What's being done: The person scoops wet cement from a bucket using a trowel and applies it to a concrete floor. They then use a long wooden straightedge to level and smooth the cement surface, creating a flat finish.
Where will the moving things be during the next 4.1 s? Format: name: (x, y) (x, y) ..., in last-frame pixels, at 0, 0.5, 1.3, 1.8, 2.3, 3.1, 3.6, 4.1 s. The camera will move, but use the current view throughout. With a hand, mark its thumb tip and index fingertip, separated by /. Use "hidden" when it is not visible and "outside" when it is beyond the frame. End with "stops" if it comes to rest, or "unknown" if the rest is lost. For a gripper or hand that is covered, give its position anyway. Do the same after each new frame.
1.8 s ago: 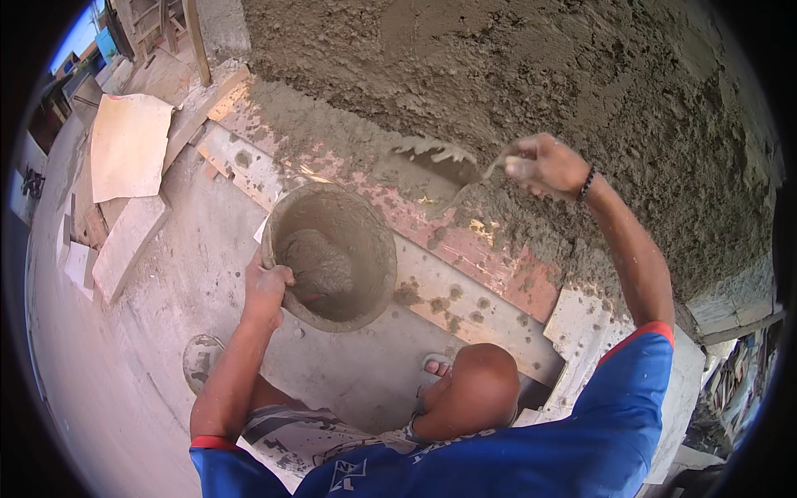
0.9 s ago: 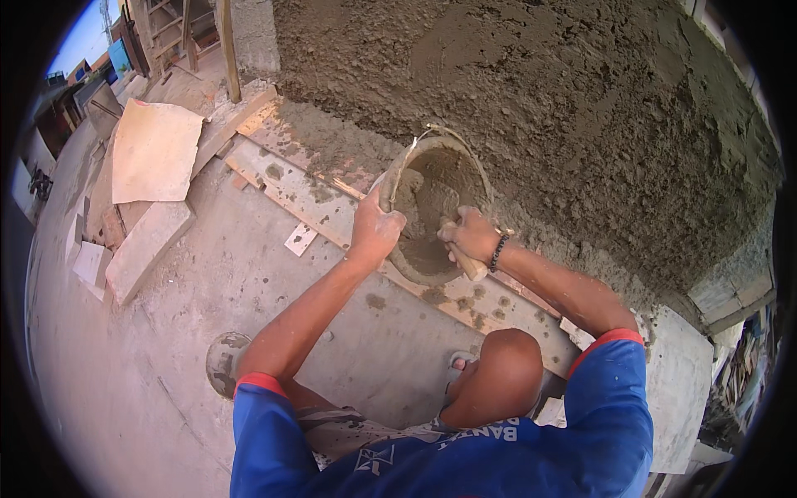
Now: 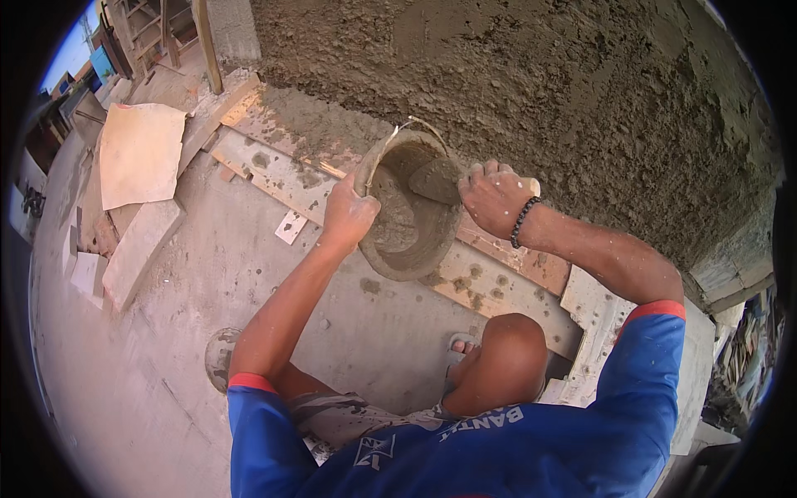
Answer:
large cement bucket: (406, 205) (415, 204) (380, 171) (347, 180) (386, 179) (389, 185) (386, 180) (399, 190)
wooden-handled trowel: (448, 182) (431, 241) (430, 178) (601, 9) (433, 209) (411, 158) (409, 138) (425, 220)
left hand: (373, 203)/(377, 171) (389, 202)/(393, 168) (342, 178)/(339, 147) (306, 189)/(303, 161) (346, 188)/(345, 155) (353, 188)/(352, 157) (354, 180)/(352, 145) (374, 190)/(373, 153)
right hand: (475, 201)/(474, 189) (438, 250)/(439, 230) (487, 192)/(487, 161) (620, 43)/(625, 48) (460, 226)/(459, 228) (447, 196)/(434, 182) (451, 173)/(445, 152) (429, 237)/(429, 219)

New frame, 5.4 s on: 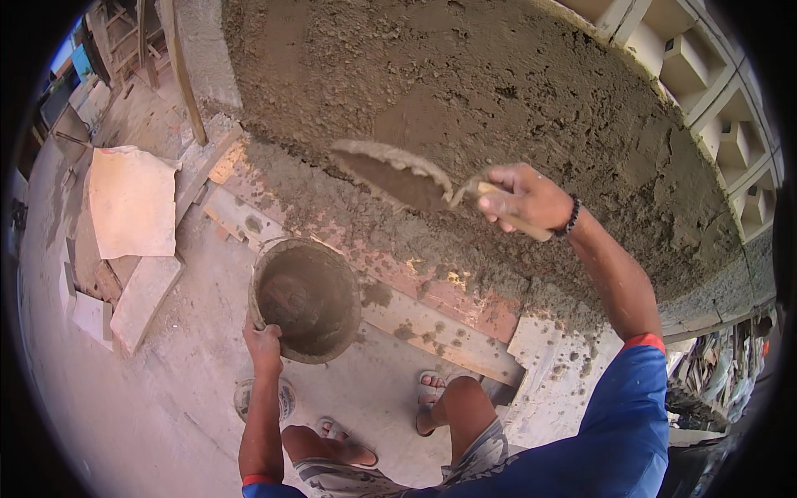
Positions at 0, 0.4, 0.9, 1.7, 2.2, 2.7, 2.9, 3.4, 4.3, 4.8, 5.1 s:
large cement bucket: (305, 300) (329, 335) (302, 382) (611, 456) (545, 492) (486, 497) outside outside (661, 379) (535, 352) (469, 335)
wooden-handled trowel: (426, 182) (579, 240) (364, 472) (568, 446) outside (512, 489) (494, 497) (479, 492) (617, 333) (486, 380) (460, 338)
left hand: (279, 329)/(270, 299) (292, 372)/(284, 336) (256, 469)/(192, 375) outside outside outside outside outside (602, 482)/(650, 423) (498, 430)/(490, 373) (445, 397)/(420, 363)
right hand: (496, 197)/(497, 196) (613, 264)/(609, 262) (364, 488)/(356, 470) (618, 465)/(600, 439) outside/(561, 481) outside outside/(532, 496) outside (634, 362)/(626, 334) (516, 401)/(511, 373) (505, 369)/(506, 347)

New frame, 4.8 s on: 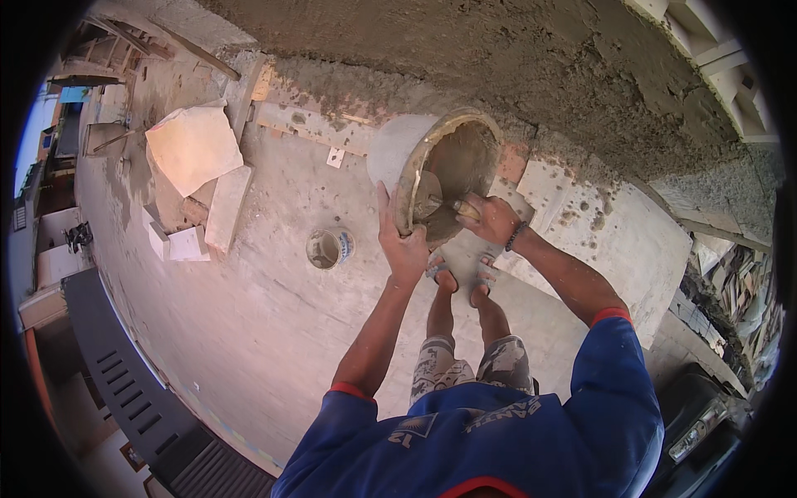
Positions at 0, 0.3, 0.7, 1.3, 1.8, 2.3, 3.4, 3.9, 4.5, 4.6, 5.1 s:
large cement bucket: (437, 174) (417, 166) (392, 201) (385, 229) (389, 214) (338, 221) (395, 178) (389, 176) (415, 136) (419, 139) (377, 156)
wooden-handled trowel: (441, 200) (432, 171) (429, 167) (525, 75) (421, 231) (372, 253) (424, 207) (401, 122) (456, 121) (449, 135) (432, 107)
left hand: (416, 227)/(395, 185) (401, 208)/(385, 186) (384, 234)/(370, 221) (384, 256)/(370, 248) (380, 265)/(361, 243) (297, 274)/(276, 224) (338, 223)/(315, 170) (348, 218)/(321, 169) (394, 225)/(331, 175) (401, 224)/(336, 170) (361, 247)/(297, 193)
right hand: (464, 219)/(467, 198) (466, 195)/(473, 179) (470, 181)/(466, 158) (546, 95)/(554, 84) (453, 270)/(446, 257) (437, 251)/(419, 234) (489, 205)/(469, 174) (492, 198)/(464, 154) (519, 181)/(512, 139) (512, 181)/(502, 130) (520, 182)/(495, 133)

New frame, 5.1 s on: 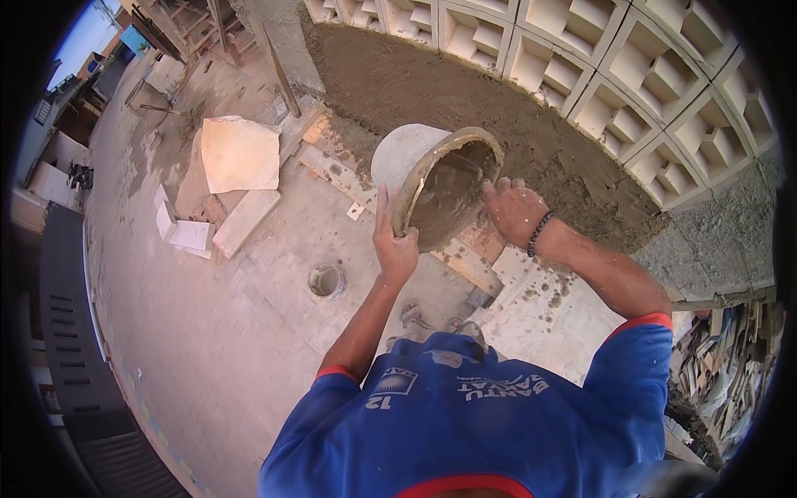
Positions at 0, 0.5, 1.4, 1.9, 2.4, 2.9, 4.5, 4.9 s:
large cement bucket: (437, 184) (430, 164) (371, 268) (348, 324) (345, 293) (368, 298) (378, 296) (378, 296)
wooden-handled trowel: (463, 172) (447, 195) (464, 219) (549, 128) (412, 280) (374, 312) (385, 302) (385, 302)
left hand: (411, 229)/(398, 187) (396, 212)/(391, 168) (355, 291)/(345, 279) (337, 346)/(325, 341) (339, 313)/(333, 309) (361, 315)/(358, 310) (226, 302)/(227, 297) (217, 188)/(220, 186)
right hand: (495, 211)/(487, 190) (464, 206)/(466, 189) (498, 236)/(494, 216) (559, 153)/(567, 148) (441, 292)/(442, 277) (383, 333)/(393, 322) (357, 321)/(361, 322) (332, 295)/(328, 305)

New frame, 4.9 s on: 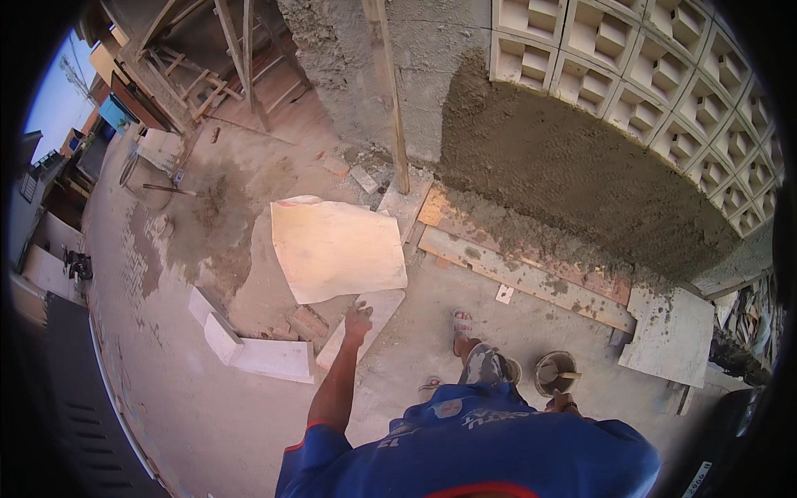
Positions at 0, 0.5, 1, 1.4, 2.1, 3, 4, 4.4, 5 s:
long wooden straightedge: (390, 90) (390, 90) (389, 24) (438, 29) (574, 35) (608, 74) (594, 85) (591, 93) (581, 77)
left hand: (372, 311)/(367, 304) (377, 32)/(348, 18) (391, 9)/(372, 6) outside outside (557, 120)/(568, 134) (547, 125)/(557, 133) (537, 140)/(544, 146) (532, 130)/(539, 138)
right hand: (555, 390)/(547, 400) (556, 272)/(562, 264) (524, 370)/(529, 370) (555, 185)/(564, 170) (541, 59)/(570, 55) (580, 4)/outside (568, 15)/(593, 9) (549, 35)/(578, 28) (535, 19)/(563, 11)

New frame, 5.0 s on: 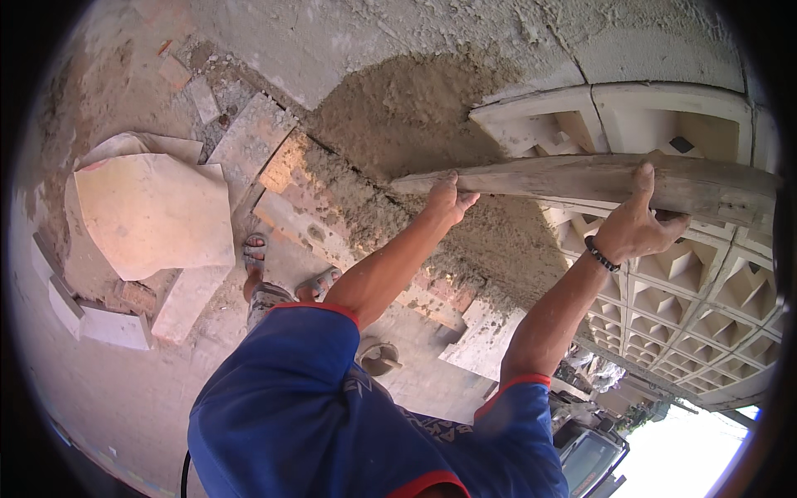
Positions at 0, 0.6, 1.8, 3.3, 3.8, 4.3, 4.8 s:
long wooden straightedge: (575, 178) (559, 168) (530, 137) (518, 135) (514, 131) (506, 132) (502, 130)
left hand: (452, 172)/(454, 177) (437, 168)/(440, 173) (407, 152)/(412, 158) (396, 148)/(396, 154) (396, 143)/(397, 152) (385, 145)/(389, 150) (382, 142)/(386, 147)
right hand: (645, 160)/(677, 190) (612, 138)/(655, 171) (560, 90)/(627, 129) (679, 140)/(662, 96) (710, 154)/(696, 112) (659, 147)/(645, 111) (671, 152)/(654, 111)

